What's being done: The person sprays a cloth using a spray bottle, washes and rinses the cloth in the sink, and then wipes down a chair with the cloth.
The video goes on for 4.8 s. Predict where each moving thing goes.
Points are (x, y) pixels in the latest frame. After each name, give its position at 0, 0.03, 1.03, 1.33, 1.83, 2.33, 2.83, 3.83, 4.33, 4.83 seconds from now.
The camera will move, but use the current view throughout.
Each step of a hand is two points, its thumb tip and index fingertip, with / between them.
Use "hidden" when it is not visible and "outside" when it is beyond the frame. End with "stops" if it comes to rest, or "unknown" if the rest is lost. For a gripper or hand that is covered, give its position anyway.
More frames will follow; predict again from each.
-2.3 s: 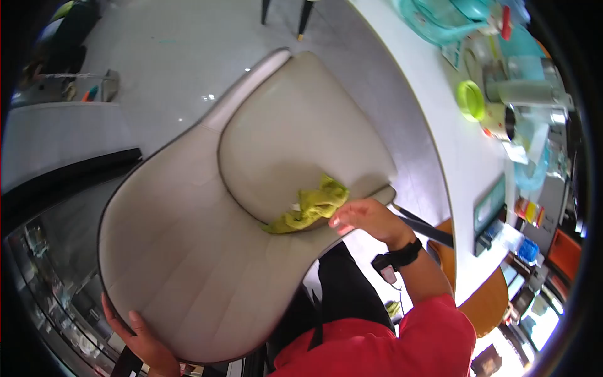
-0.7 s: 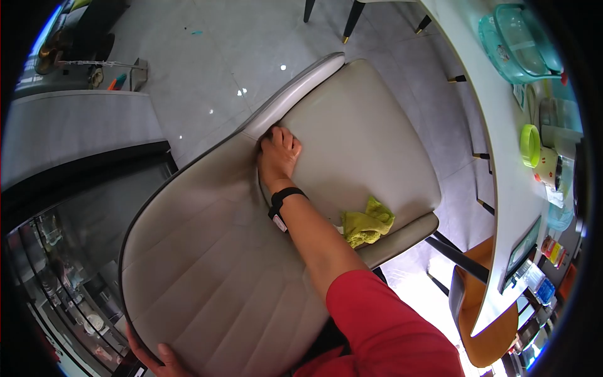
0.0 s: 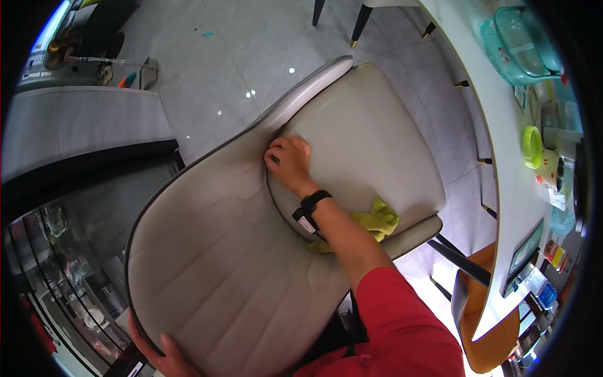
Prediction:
yellow-green cloth: (375, 221) (375, 221) (375, 221) (375, 221) (375, 221) (375, 221) (375, 221) (321, 110) (291, 208) (455, 175)
right hand: (270, 160)/(271, 158) (271, 161)/(272, 159) (406, 297)/(409, 294) (401, 284)/(403, 276) (296, 157)/(295, 149) (272, 151)/(276, 144) (307, 239)/(303, 236) (323, 102)/(324, 93) (297, 221)/(299, 221) (435, 182)/(433, 181)

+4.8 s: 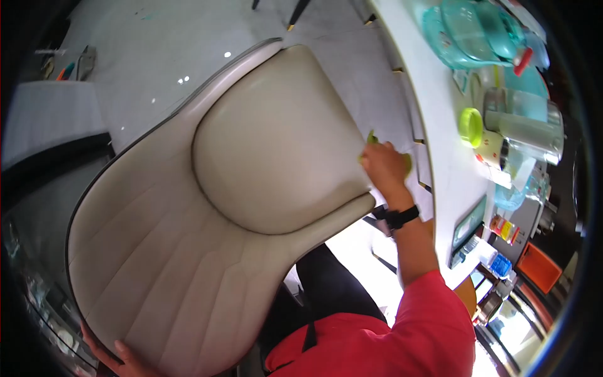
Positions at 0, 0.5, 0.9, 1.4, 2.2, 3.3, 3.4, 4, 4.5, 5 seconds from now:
yellow-green cloth: (386, 154) (325, 157) (363, 147) (286, 93) (303, 103) stops
right hand: (365, 161)/(363, 160) (339, 175)/(335, 163) (378, 152)/(388, 136) (286, 108)/(289, 85) (217, 204)/(209, 196) (249, 227)/(249, 227) (249, 227)/(249, 227) (248, 227)/(249, 227) (279, 225)/(279, 229) (387, 163)/(390, 155)

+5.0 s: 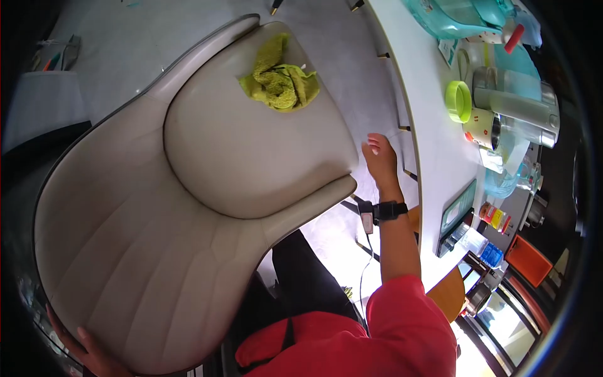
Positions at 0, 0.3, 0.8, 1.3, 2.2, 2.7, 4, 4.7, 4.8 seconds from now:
yellow-green cloth: (279, 80) (279, 80) (227, 107) (262, 58) (142, 117) (169, 165) (211, 154) (193, 125) (195, 113)
left hand: (70, 327)/(48, 303) (71, 328)/(47, 303) (73, 330)/(49, 306) (79, 326)/(49, 307) stops
right hand: (368, 143)/(372, 135) (374, 118)/(379, 115) (218, 134)/(213, 120) (260, 30)/(272, 19) (125, 125)/(125, 105) (165, 154)/(157, 139) (203, 166)/(194, 159) (190, 152)/(182, 147) (207, 131)/(200, 126)

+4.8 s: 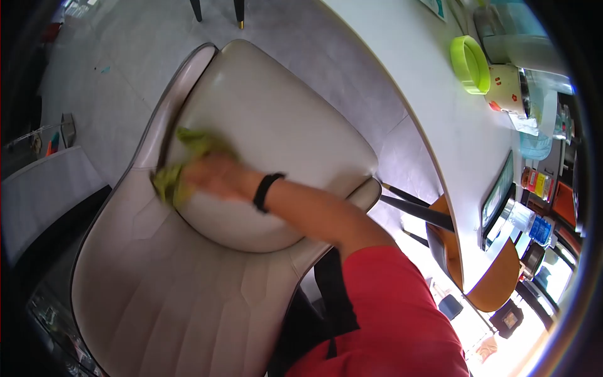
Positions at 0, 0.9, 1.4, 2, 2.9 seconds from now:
yellow-green cloth: (188, 165) (263, 231) (406, 168) (310, 231) (344, 218)
right hand: (203, 183)/(196, 179) (266, 255)/(244, 250) (384, 179)/(383, 177) (321, 244)/(319, 241) (338, 222)/(337, 220)

